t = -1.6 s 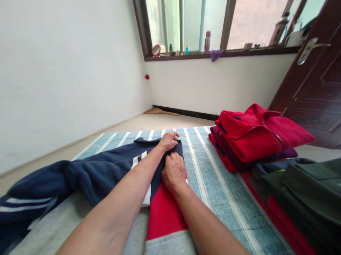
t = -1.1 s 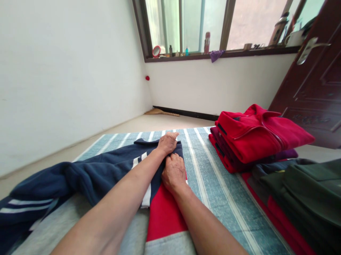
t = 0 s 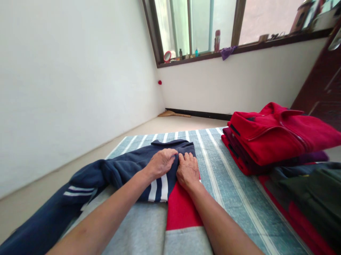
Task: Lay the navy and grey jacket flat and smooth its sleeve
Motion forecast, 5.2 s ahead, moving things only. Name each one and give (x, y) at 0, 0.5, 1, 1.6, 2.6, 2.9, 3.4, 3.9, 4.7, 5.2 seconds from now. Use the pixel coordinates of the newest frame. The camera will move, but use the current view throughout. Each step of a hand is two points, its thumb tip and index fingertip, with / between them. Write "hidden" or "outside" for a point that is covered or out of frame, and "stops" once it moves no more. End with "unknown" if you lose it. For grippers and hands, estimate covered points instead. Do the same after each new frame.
navy, grey and red jacket: (148, 211) (134, 214) (133, 216) (123, 226) (128, 227) (122, 230) (122, 229) (122, 229) (130, 225) (130, 218)
left hand: (173, 158)/(179, 156) (179, 204)/(179, 185) (182, 205)/(181, 186) (172, 220)/(170, 196) unknown

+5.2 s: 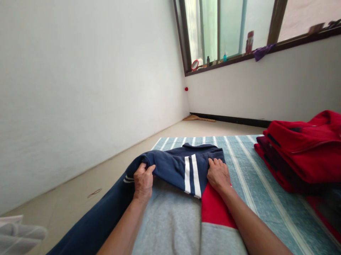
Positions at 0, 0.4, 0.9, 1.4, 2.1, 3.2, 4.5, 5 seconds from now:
left hand: (157, 165)/(154, 164) (156, 159)/(156, 165) (147, 162)/(146, 153) (141, 152)/(140, 148) (123, 168)/(129, 159) outside/(181, 244) (185, 174)/(184, 165) (178, 168)/(177, 168)
right hand: (212, 167)/(209, 160) (212, 167)/(209, 160) (212, 167)/(209, 160) (212, 167)/(209, 160) (201, 168)/(202, 160) (204, 168)/(204, 162) (200, 166)/(203, 159) (200, 167)/(203, 159)

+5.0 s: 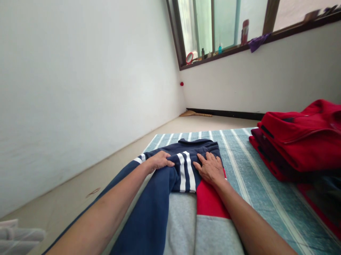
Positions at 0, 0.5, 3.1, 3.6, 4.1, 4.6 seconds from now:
navy, grey and red jacket: (170, 196) (161, 188) (163, 208) (164, 206) (165, 204) (167, 208)
left hand: (173, 165)/(172, 165) (185, 199)/(191, 189) (74, 176)/(80, 174) (84, 171)/(84, 179) (129, 172)/(131, 167) (189, 181)/(185, 166)

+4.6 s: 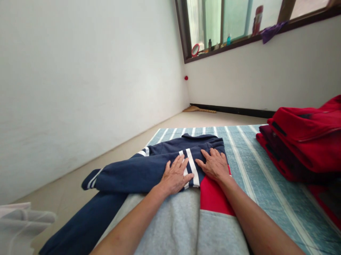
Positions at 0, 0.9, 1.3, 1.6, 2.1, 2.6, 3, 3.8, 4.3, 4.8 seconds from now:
navy, grey and red jacket: (169, 200) (170, 201) (177, 196) (178, 196) (179, 196) (179, 196) (175, 195) (173, 196) (169, 195) (168, 194)
left hand: (192, 175)/(189, 160) (200, 180)/(193, 163) (206, 164)/(196, 154) (208, 171)/(196, 154) (209, 178)/(197, 154) (211, 180)/(200, 155) (206, 173)/(199, 154) (194, 166)/(190, 155) (178, 169)/(172, 159) (159, 171)/(152, 161)

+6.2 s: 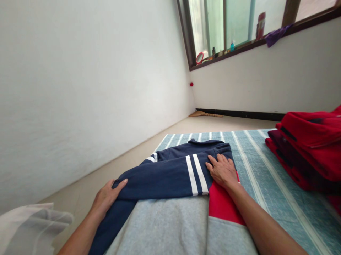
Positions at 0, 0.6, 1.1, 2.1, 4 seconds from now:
left hand: (123, 177)/(115, 180) (168, 196)/(167, 182) (155, 202)/(168, 184) (159, 183)/(163, 185) (123, 189)/(131, 186)

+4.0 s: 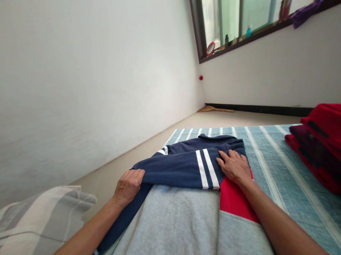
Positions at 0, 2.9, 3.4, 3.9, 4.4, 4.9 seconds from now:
navy, grey and red jacket: (184, 195) (182, 189) stops
right hand: (219, 159)/(220, 152) (221, 159)/(221, 150) (222, 150)/(221, 154) (223, 155)/(222, 152) (218, 157)/(222, 153) (219, 156)/(223, 154)

